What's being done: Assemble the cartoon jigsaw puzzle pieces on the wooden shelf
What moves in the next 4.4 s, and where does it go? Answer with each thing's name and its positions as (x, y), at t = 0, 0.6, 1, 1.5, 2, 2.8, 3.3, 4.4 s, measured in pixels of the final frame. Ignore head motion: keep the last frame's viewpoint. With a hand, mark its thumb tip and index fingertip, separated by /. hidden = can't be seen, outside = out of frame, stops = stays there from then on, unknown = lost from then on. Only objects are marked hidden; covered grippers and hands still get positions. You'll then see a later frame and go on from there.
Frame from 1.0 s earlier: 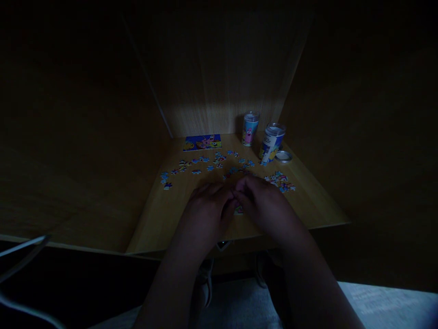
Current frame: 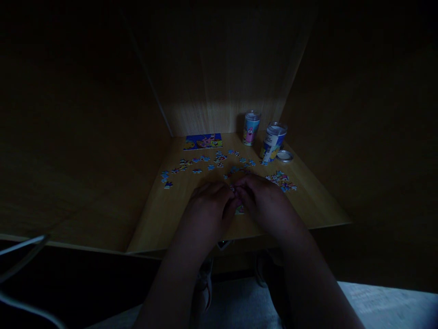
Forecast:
right hand: (240, 189)/(236, 194) (240, 189)/(239, 193) (240, 191)/(243, 197) (239, 191)/(245, 202) (239, 191)/(245, 201) (239, 189)/(241, 189) stops

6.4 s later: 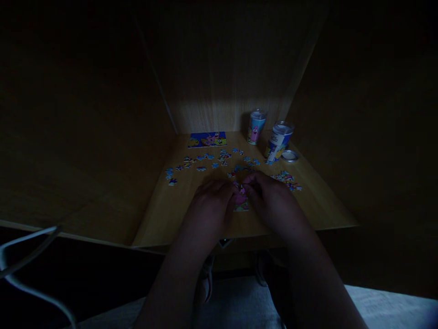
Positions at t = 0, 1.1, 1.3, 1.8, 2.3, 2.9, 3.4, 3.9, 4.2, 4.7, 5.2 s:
partly assembled pink cartoon puzzle section: (240, 198) (235, 200) (236, 201) (231, 202) stops
small pink jigsaw piece: (242, 186) (232, 189) stops
left hand: (237, 197)/(239, 200) (219, 198)/(233, 200) (225, 201)/(237, 206) (219, 201)/(234, 203) (217, 185)/(216, 178) (215, 181)/(206, 171) (216, 178)/(209, 168) (212, 177)/(208, 165) (217, 176)/(211, 168) (217, 177)/(211, 171) (214, 178)/(209, 175)
right hand: (247, 187)/(244, 189) (249, 183)/(245, 183) (251, 183)/(248, 185) (251, 184)/(250, 187) (244, 187)/(248, 195) (243, 185)/(248, 189) (244, 182)/(248, 186) (245, 177)/(250, 177) (241, 179)/(248, 175) (245, 179)/(243, 172) (244, 176)/(241, 173)

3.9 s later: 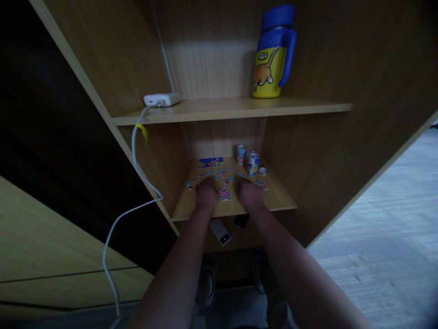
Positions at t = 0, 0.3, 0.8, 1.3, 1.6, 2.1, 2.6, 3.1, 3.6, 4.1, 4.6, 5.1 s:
left hand: (216, 186)/(213, 178) (219, 185)/(215, 180) (219, 186)/(215, 183) (217, 185)/(214, 184) (215, 189)/(218, 188) (222, 191)/(224, 192) (226, 190)/(222, 191) (225, 190)/(221, 190) (226, 191)/(222, 189) (226, 190)/(222, 188) (224, 189)/(224, 188) (228, 191)/(227, 185)
right hand: (236, 184)/(240, 185) (233, 186)/(239, 184) (236, 185)/(235, 182) (236, 184)/(234, 182) (231, 185)/(234, 185) (234, 187)/(231, 181) (232, 189)/(235, 184) (232, 187)/(237, 183) (235, 181)/(235, 179) (234, 181)/(235, 182) (236, 184)/(233, 181) (234, 186)/(229, 184)

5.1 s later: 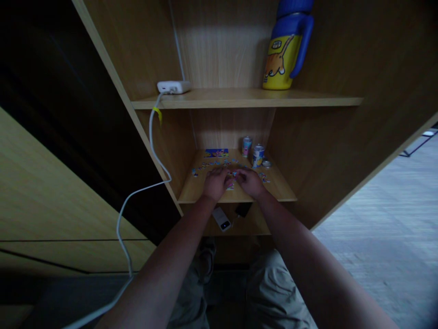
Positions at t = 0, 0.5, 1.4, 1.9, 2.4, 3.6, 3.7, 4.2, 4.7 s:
small multicolored jigsaw piece: hidden hidden hidden (212, 168) (218, 176) (224, 176) (223, 177) (222, 181) (222, 182)
left hand: (230, 180)/(230, 174) (230, 180)/(229, 177) (228, 180)/(229, 179) (215, 168)/(212, 168) (219, 177)/(215, 178) (224, 176)/(221, 176) (224, 177)/(221, 176) (217, 183)/(227, 182) (217, 183)/(227, 180)
right hand: (236, 176)/(232, 173) (235, 178)/(231, 173) (236, 177)/(233, 177) (235, 177)/(232, 177) (236, 179)/(231, 179) (235, 178)/(232, 179) (235, 178)/(232, 179) (235, 179)/(230, 181) (235, 182)/(227, 183)

